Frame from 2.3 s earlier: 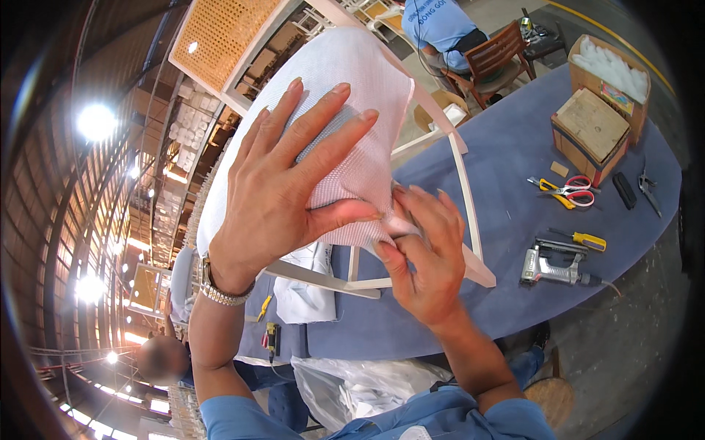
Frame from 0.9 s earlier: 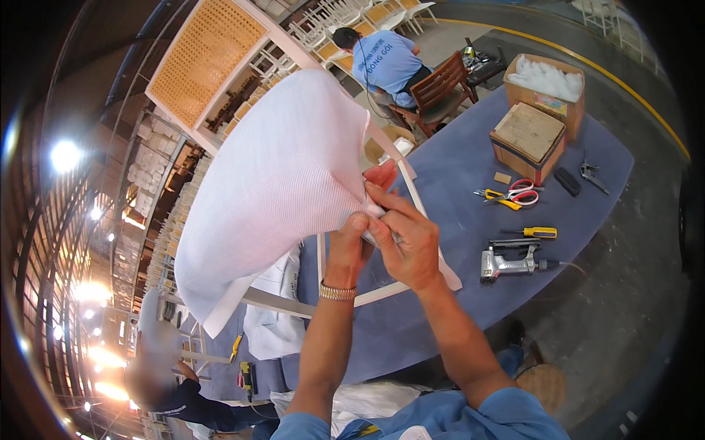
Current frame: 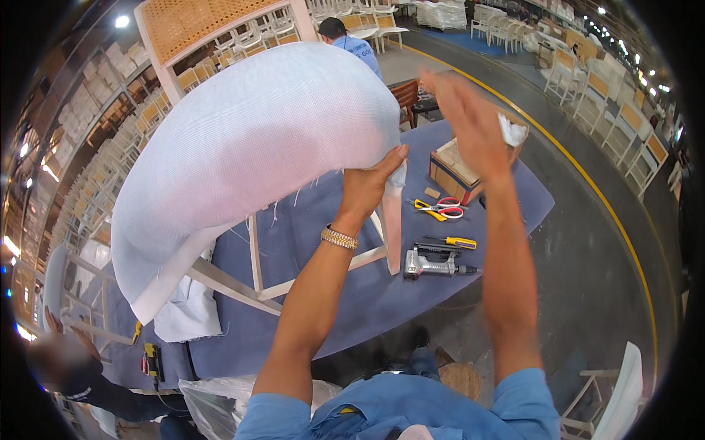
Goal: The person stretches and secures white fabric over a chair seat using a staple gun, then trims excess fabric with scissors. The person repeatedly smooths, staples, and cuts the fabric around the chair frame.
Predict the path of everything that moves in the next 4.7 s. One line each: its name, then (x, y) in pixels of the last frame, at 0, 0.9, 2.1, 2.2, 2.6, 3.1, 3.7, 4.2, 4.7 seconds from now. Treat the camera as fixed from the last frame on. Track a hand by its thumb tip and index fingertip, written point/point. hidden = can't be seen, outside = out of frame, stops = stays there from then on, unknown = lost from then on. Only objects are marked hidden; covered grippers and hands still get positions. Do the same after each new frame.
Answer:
silver pneumatic staple gun: (433, 262) (433, 262) (467, 193) (453, 190) (433, 190) (439, 188) (466, 205) (456, 219) (435, 254)
white upholstery fabric: (253, 148) (293, 117) (252, 149) (248, 149) (253, 151) (292, 138) (326, 150) (264, 131) (253, 144)
left hand: (408, 151)/(404, 146) (387, 162)/(380, 153) (410, 156)/(397, 144) (410, 158)/(399, 145) (412, 162)/(406, 146) (419, 169)/(415, 157) (425, 181)/(419, 162) (393, 166)/(387, 148) (386, 158)/(379, 150)
right hand: (439, 96)/(423, 89) (370, 134)/(357, 78) (450, 223)/(451, 200) (440, 221)/(439, 197) (432, 213)/(432, 191) (431, 215)/(431, 194) (444, 229)/(445, 221) (445, 248)/(448, 234) (431, 263)/(433, 252)

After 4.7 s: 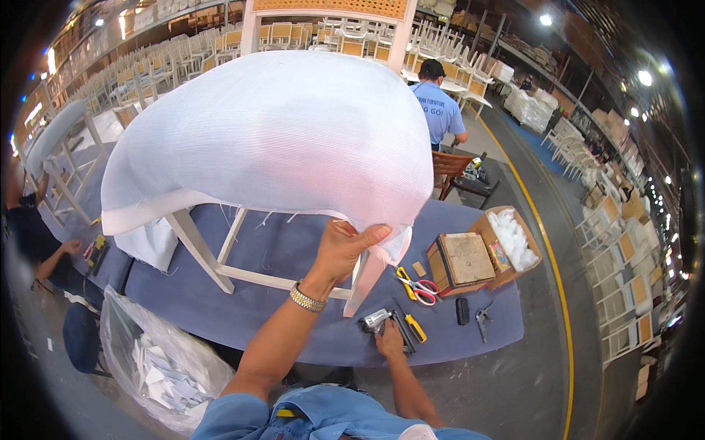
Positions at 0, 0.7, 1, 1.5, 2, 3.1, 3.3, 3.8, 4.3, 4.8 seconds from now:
silver pneumatic staple gun: (386, 324) (377, 327) (377, 327) (386, 327) (420, 316) (400, 286) (402, 276) (398, 277) (404, 310) (386, 344)
white upholstery fabric: (275, 143) (270, 144) (280, 149) (310, 143) (298, 151) (294, 143) (296, 142) (310, 138) (299, 137) (296, 133)
left hand: (386, 229)/(385, 216) (398, 231)/(402, 219) (390, 234)/(391, 222) (384, 231)/(384, 215) (395, 233)/(397, 224) (380, 219)/(379, 225) (378, 217)/(382, 222) (368, 221)/(374, 226) (385, 203)/(387, 205) (362, 207)/(367, 196)
right hand: (380, 328)/(386, 320) (344, 54)/(358, 33) (395, 155)/(394, 116) (372, 340)/(388, 322) (392, 318)/(399, 310) (363, 286)/(387, 274) (361, 285)/(387, 268) (368, 283)/(395, 265) (379, 315)/(402, 303) (376, 355)/(379, 337)

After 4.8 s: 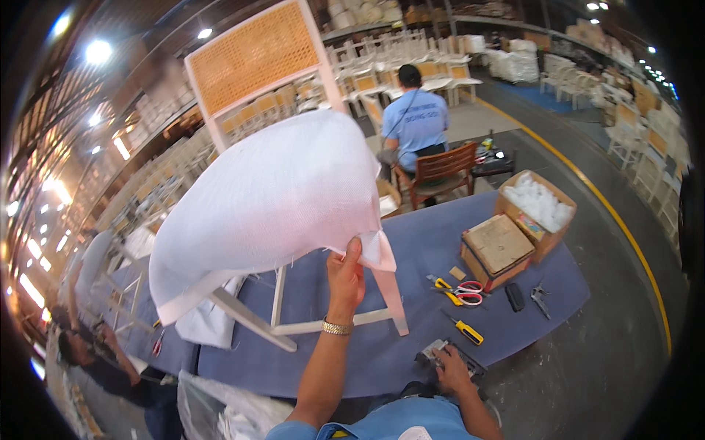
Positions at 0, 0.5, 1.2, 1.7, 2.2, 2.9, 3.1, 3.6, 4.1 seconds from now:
small brown cardboard piece: (457, 273) (457, 273) (417, 264) (347, 246) (343, 247) (459, 298) (485, 333) (383, 333) (383, 333)
yellow-handled screwdriver: (467, 330) (467, 330) (467, 330) (467, 330) (467, 330) (467, 330) (467, 330) (467, 330) (469, 313)
white upholstery fabric: (275, 203) (315, 179) (250, 231) (233, 242) (235, 246) (276, 242) (276, 241) (281, 233) (242, 232)
left hand: (353, 242)/(358, 230) (349, 251)/(349, 239) (322, 301)/(312, 278) (334, 282)/(308, 260) (335, 284)/(308, 261) (280, 305)/(303, 276) (251, 301)/(294, 269) (254, 324)/(295, 276) (301, 285)/(305, 258)
right hand: (438, 371)/(436, 352) (457, 314)/(457, 304) (433, 236)/(435, 234) (337, 267)/(341, 259) (335, 268)/(346, 261) (459, 301)/(462, 303) (482, 335)/(485, 340) (467, 325)/(471, 321) (466, 309)/(464, 301)

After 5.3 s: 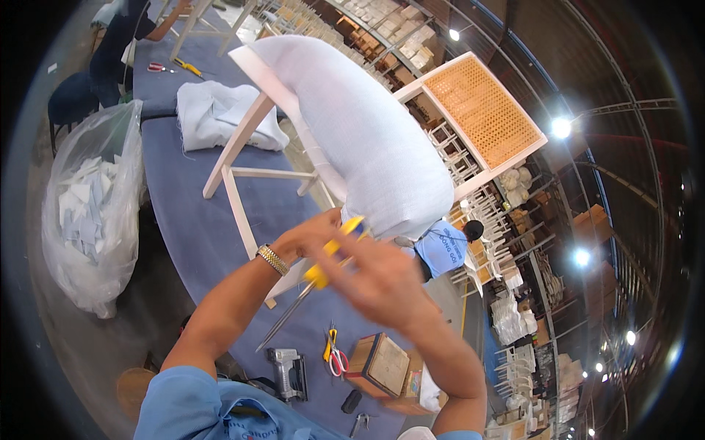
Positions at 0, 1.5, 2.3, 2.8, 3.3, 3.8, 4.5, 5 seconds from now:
small brown cardboard piece: (270, 302) (270, 302) (270, 302) (270, 302) (267, 301) (341, 302) (399, 243) (398, 246)
yellow-handled screwdriver: (328, 255) (446, 269) (375, 284) (313, 399) (323, 391) stops
white upholstery fabric: (358, 132) (369, 140) (389, 154) (379, 186) (381, 180) (391, 173) (379, 164) (378, 167)
left hand: (375, 247)/(374, 228) (388, 236)/(381, 224) (360, 244)/(363, 230) (336, 205)/(357, 220) (331, 229)/(337, 221) (354, 237)/(361, 226) (373, 250)/(376, 221) (375, 253)/(378, 223)
right hand: (342, 276)/(330, 255) (447, 292)/(459, 267) (353, 295)/(361, 273) (311, 392)/(317, 397) (266, 307)/(275, 298) (340, 307)/(334, 305) (393, 249)/(398, 256) (393, 250)/(398, 262)

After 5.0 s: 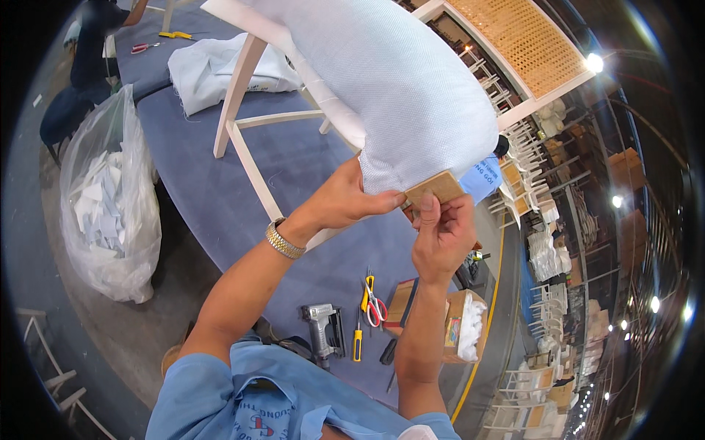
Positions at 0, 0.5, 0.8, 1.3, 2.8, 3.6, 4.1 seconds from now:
small brown cardboard piece: (433, 190) (433, 190) (443, 213) (347, 282) stops
red and white scissors: (373, 306) (373, 306) (373, 306) (373, 306) (258, 237) (312, 215) (311, 218)
white upholstery fabric: (397, 88) (401, 83) (403, 94) (339, 85) (399, 85) (395, 84) (401, 85)
left hand: (403, 201)/(405, 159) (403, 200)/(406, 159) (398, 199)/(399, 162) (249, 171)/(269, 167) (372, 175)/(390, 164) (369, 174)/(382, 170) (366, 173)/(381, 170)
right hand: (427, 195)/(434, 210) (426, 194)/(433, 208) (435, 219)/(434, 222) (356, 313)/(358, 311) (224, 224)/(284, 226) (283, 195)/(332, 213) (289, 200)/(321, 215)

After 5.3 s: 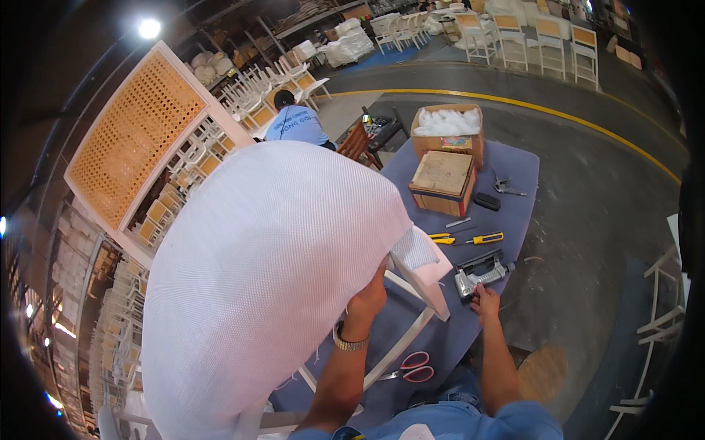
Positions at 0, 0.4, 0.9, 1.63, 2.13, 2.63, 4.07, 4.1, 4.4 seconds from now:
silver pneumatic staple gun: (480, 275) (477, 264) (501, 327) (402, 318) (399, 303) (483, 314) (432, 326) (432, 326) (421, 332)
white upholstery fabric: (264, 269) (262, 267) (261, 274) (264, 264) (255, 273) (273, 302) (302, 261) (303, 260) (295, 261)
left hand: (379, 263)/(379, 246) (382, 263)/(375, 250) (388, 252)/(382, 234) (390, 259)/(381, 232) (380, 251)/(378, 233) (401, 403)/(377, 308) (344, 260)/(374, 183) (344, 259)/(374, 183) (328, 244)/(370, 183)
right hand: (476, 286)/(479, 291) (474, 266)/(479, 264) (466, 326)/(477, 300) (399, 301)/(407, 283) (398, 293)/(403, 278) (440, 306)/(445, 283) (391, 314)/(395, 293) (391, 315)/(395, 293) (385, 313)/(386, 296)

